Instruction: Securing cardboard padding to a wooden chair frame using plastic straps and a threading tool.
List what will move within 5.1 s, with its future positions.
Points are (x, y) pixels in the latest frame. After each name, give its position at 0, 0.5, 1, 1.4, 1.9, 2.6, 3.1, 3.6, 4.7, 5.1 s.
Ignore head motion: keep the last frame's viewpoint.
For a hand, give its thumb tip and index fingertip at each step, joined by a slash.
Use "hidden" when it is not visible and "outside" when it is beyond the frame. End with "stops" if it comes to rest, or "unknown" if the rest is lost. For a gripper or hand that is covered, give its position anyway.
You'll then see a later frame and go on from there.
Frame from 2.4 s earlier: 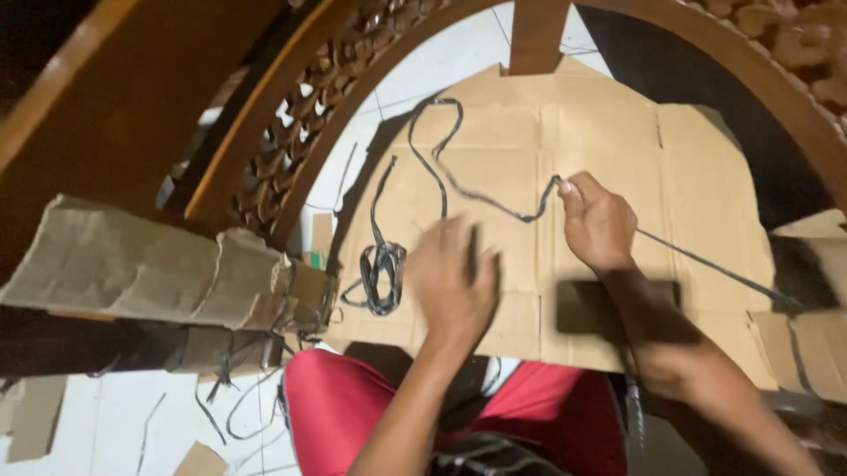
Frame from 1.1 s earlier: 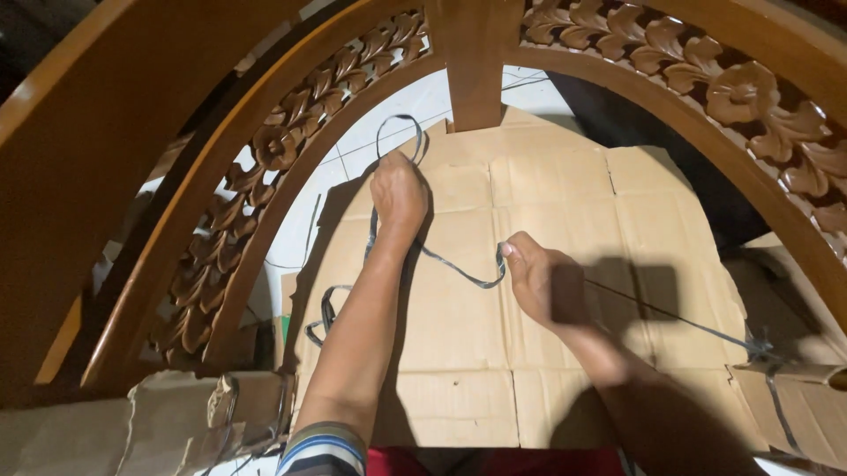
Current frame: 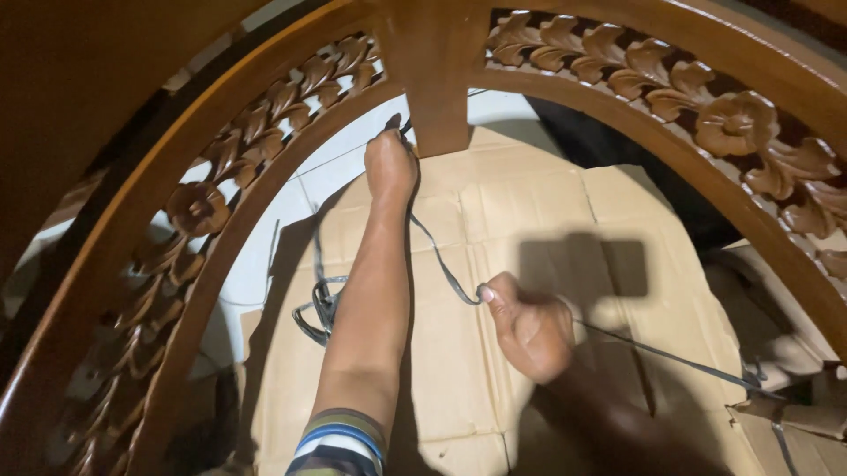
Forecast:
black plastic strap: (442, 264) (437, 254) (427, 239) (442, 227) (469, 196) (500, 222) (500, 215) (497, 221) (491, 224) (524, 168)
left hand: (405, 144)/(397, 129) (419, 132)/(432, 131) (438, 154)/(440, 139) (436, 158)/(440, 140) (434, 163)/(436, 141) (480, 200)/(460, 215) (454, 175)/(466, 174) (423, 152)/(423, 163) (429, 166)/(445, 180) (410, 155)/(409, 161)
right hand: (490, 291)/(493, 300) (487, 289)/(482, 301) (506, 229)/(501, 238) (473, 98)/(476, 104) (519, 162)/(515, 176) (528, 168)/(522, 173) (535, 161)/(524, 164) (546, 178)/(533, 181) (532, 212)/(538, 211) (557, 198)/(557, 193)

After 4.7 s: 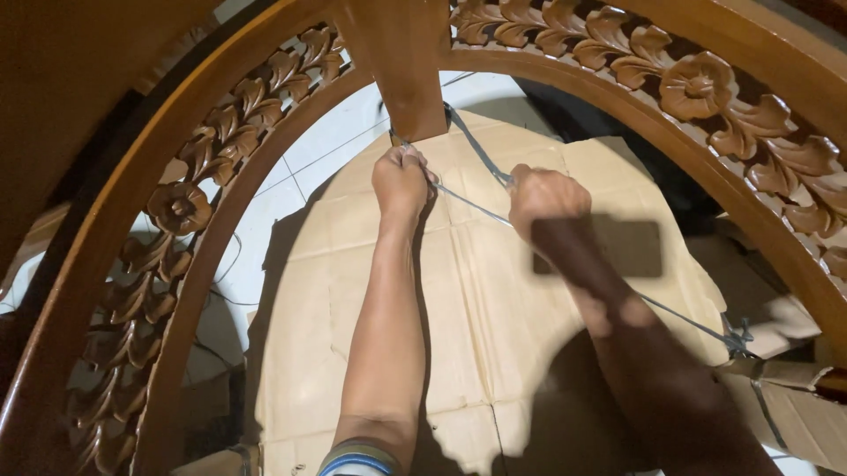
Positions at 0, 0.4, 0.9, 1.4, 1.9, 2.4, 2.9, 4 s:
black plastic strap: (474, 205) (503, 147) (504, 180) (506, 181) (522, 200) (519, 190) (529, 186) (529, 176)
left hand: (409, 151)/(426, 165) (391, 142)/(391, 148) (390, 136)/(392, 143) (396, 144)/(384, 143) (478, 155)/(462, 122) (478, 155)/(468, 123) (508, 143)/(491, 139) (459, 173)/(427, 146)
right hand: (513, 191)/(520, 189) (537, 174)/(537, 170) (552, 206)/(537, 214) (563, 201)/(540, 176) (564, 207)/(536, 192) (561, 214)/(537, 201) (572, 212)/(557, 212) (582, 211)/(554, 198)

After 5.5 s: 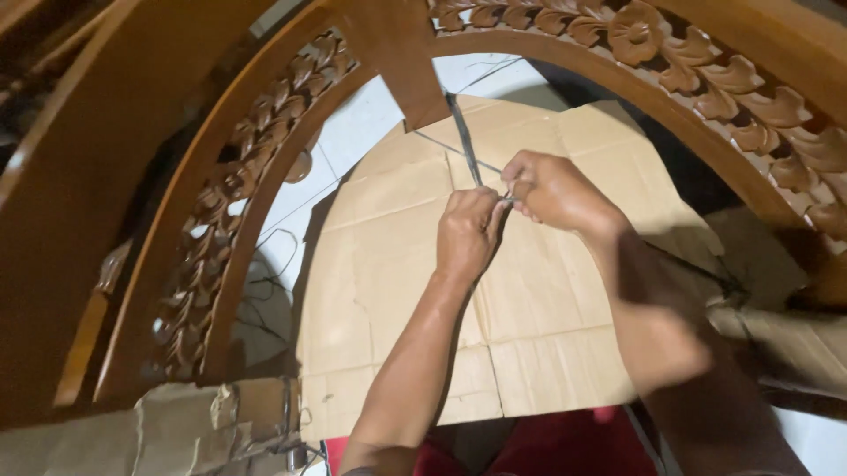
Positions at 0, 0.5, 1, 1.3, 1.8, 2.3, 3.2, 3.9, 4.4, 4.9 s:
black plastic strap: (474, 172) (486, 243) (431, 309) (418, 345) (426, 357) (389, 385) (326, 404) (312, 384) (317, 367) (317, 365)
left hand: (506, 202)/(501, 203) (486, 258)/(489, 260) (460, 378)/(461, 382) (432, 418)/(434, 415) (423, 437)/(428, 430) (379, 458)/(395, 455) outside outside outside (251, 433)/(286, 451)
right hand: (518, 184)/(507, 178) (575, 113)/(574, 97) (542, 435)/(529, 398) (589, 380)/(554, 357) outside (438, 411)/(402, 383) (372, 465)/(379, 455) (308, 441)/(296, 421) (299, 426)/(305, 416) (294, 436)/(295, 428)

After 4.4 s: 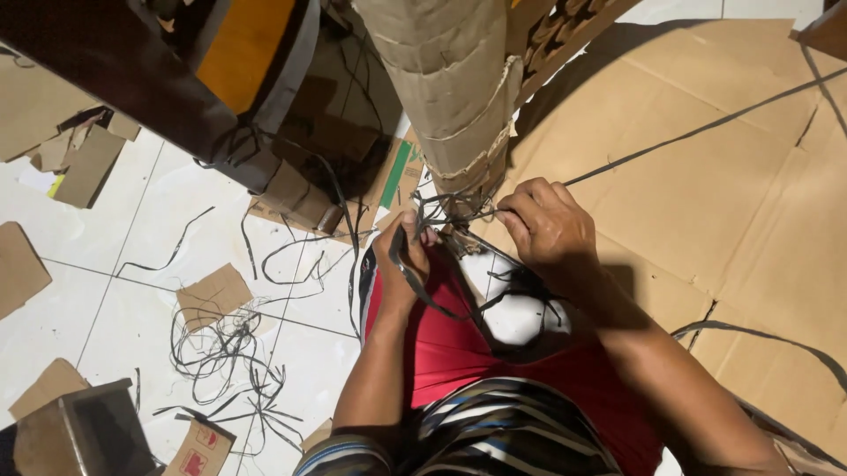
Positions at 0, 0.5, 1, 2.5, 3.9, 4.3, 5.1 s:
black plastic strap: (576, 180) (566, 177) (505, 200) (354, 136) (608, 147) (575, 164) (680, 266)
left hand: (406, 210)/(429, 240) (419, 177)/(428, 219) (406, 174)/(443, 198) (400, 205)/(414, 214) (452, 138)/(444, 136) (447, 118)/(434, 116) (605, 307)/(616, 283)
right hand: (499, 212)/(502, 209) (493, 218)/(496, 212) (360, 277)/(369, 277) (378, 176)/(370, 192) (541, 121)/(524, 127) (631, 166)/(616, 172) outside/(815, 330)

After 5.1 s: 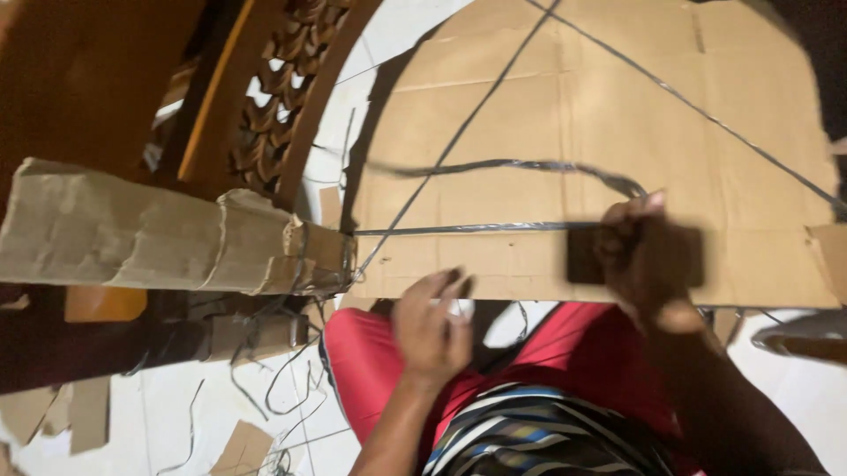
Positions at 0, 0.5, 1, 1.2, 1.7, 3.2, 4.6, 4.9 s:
black plastic strap: (516, 227) (622, 227) (671, 223) (668, 179) (658, 102) (718, 126) (665, 136) (641, 143)
left hand: (463, 304)/(449, 284) (585, 267)/(580, 227) (654, 225)/(648, 232) (653, 181)/(645, 195) (651, 114)/(655, 123) (694, 140)/(688, 138) (613, 150)/(602, 157) (603, 149)/(596, 159)
right hand: (659, 191)/(635, 219) (750, 207)/(718, 221) (758, 210)/(725, 216) (746, 207)/(738, 185) (708, 158)/(743, 129) (686, 199)/(692, 194) (661, 183)/(666, 192) (597, 231)/(604, 224)

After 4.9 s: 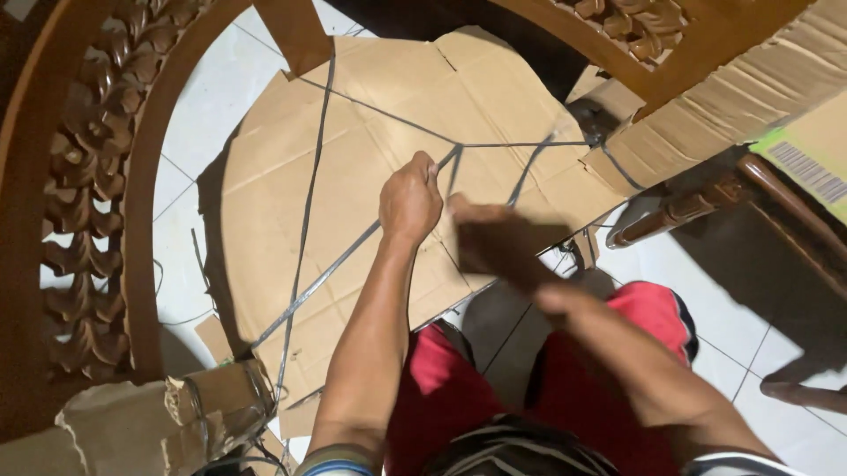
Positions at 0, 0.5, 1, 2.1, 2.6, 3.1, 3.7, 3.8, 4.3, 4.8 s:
black plastic strap: (453, 153) (455, 167) (458, 127) (443, 111) (444, 127) (458, 127) (464, 144) (461, 141) (429, 125) (443, 128)
left hand: (430, 170)/(429, 180) (448, 162)/(450, 152) (451, 144)/(444, 160) (442, 144)/(443, 157) (445, 146)/(442, 158) (444, 148)/(444, 159) (443, 144)/(446, 155) stops
right hand: (463, 233)/(464, 225) (470, 218)/(474, 225) (510, 93)/(511, 81) (458, 162)/(442, 135) (459, 159)/(460, 154) (462, 164)/(469, 160) (470, 182)/(470, 163) (464, 193)/(466, 154) (459, 183)/(457, 139) (458, 170)/(456, 152)

